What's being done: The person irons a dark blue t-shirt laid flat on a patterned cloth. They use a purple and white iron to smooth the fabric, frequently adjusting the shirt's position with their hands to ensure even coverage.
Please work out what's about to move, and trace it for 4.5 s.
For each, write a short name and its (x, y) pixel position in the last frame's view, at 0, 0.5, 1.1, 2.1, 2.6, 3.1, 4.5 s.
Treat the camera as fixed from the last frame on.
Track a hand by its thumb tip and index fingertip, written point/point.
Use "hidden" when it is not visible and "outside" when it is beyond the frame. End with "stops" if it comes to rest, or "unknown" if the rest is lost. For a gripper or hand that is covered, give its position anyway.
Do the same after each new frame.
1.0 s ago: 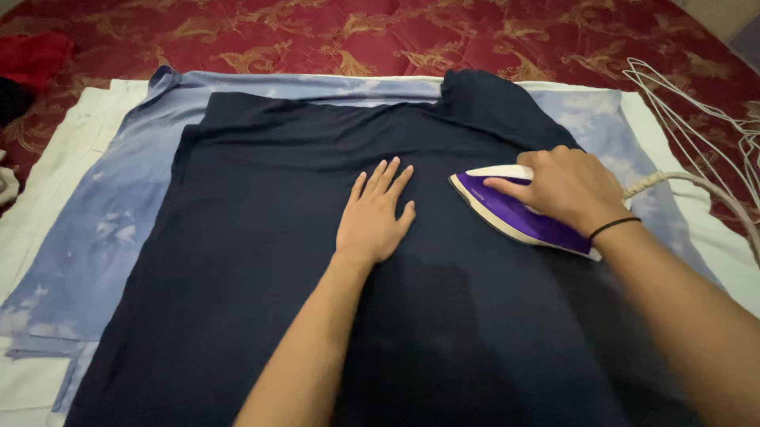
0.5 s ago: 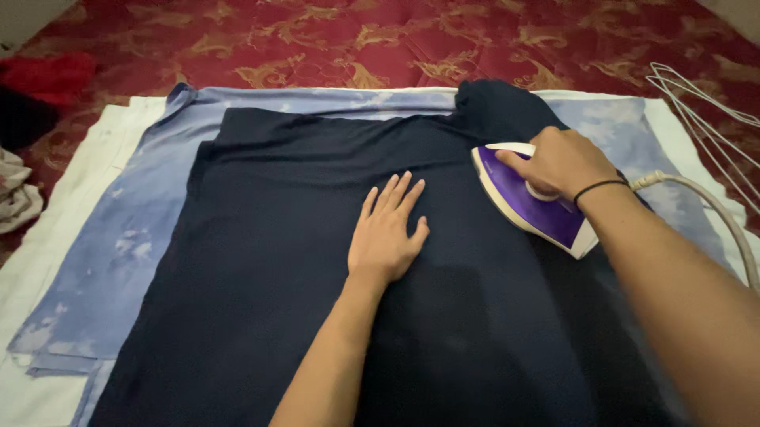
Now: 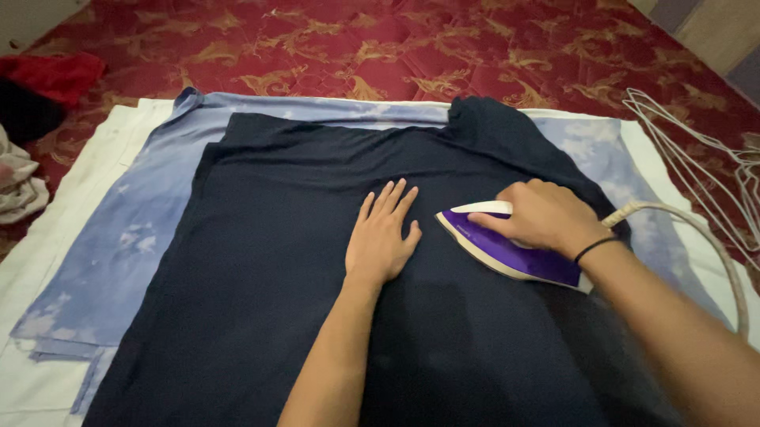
purple and white iron: (517, 247) (506, 221) (513, 248) (492, 218) (495, 233) (483, 219) (498, 246)
dark blue t-shirt: (398, 267) (398, 267) (398, 267) (398, 267) (408, 248) (406, 245) (406, 275)
left hand: (417, 224)/(413, 186) (416, 223)/(412, 187) (418, 223)/(412, 185) (415, 218)/(413, 185) (244, 134)/(243, 130) (208, 124)/(214, 119) (416, 241)/(412, 205)
right hand: (472, 219)/(510, 226) (471, 188)/(515, 186) (472, 218)/(497, 223) (457, 182)/(479, 177) (460, 210)/(483, 198) (451, 197)/(479, 184) (453, 218)/(477, 219)

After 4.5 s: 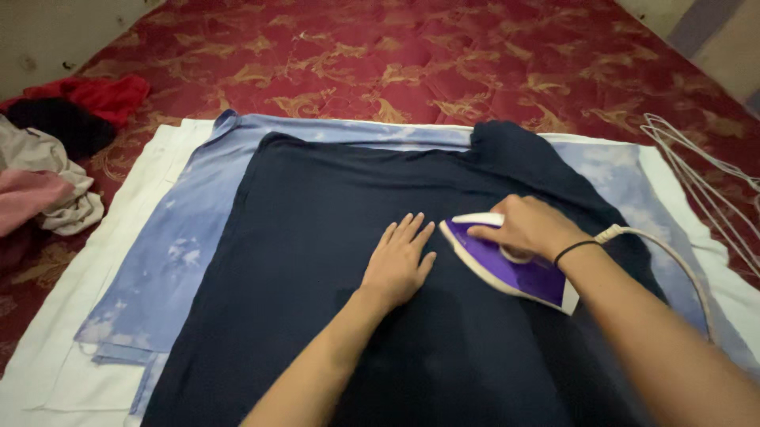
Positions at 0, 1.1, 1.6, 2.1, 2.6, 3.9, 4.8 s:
purple and white iron: (511, 261) (490, 254) (491, 278) (471, 248) (492, 288) (489, 284) (466, 260)
left hand: (433, 255)/(430, 221) (424, 252)/(414, 216) (425, 252)/(413, 216) (421, 251)/(411, 215) (399, 252)/(395, 216) (397, 250)/(392, 215) (396, 248)/(390, 213)
right hand: (469, 233)/(491, 235) (456, 225)/(484, 223) (458, 246)/(482, 236) (443, 211)/(453, 201) (451, 251)/(456, 246) (457, 250)/(448, 230) (427, 227)/(431, 219)

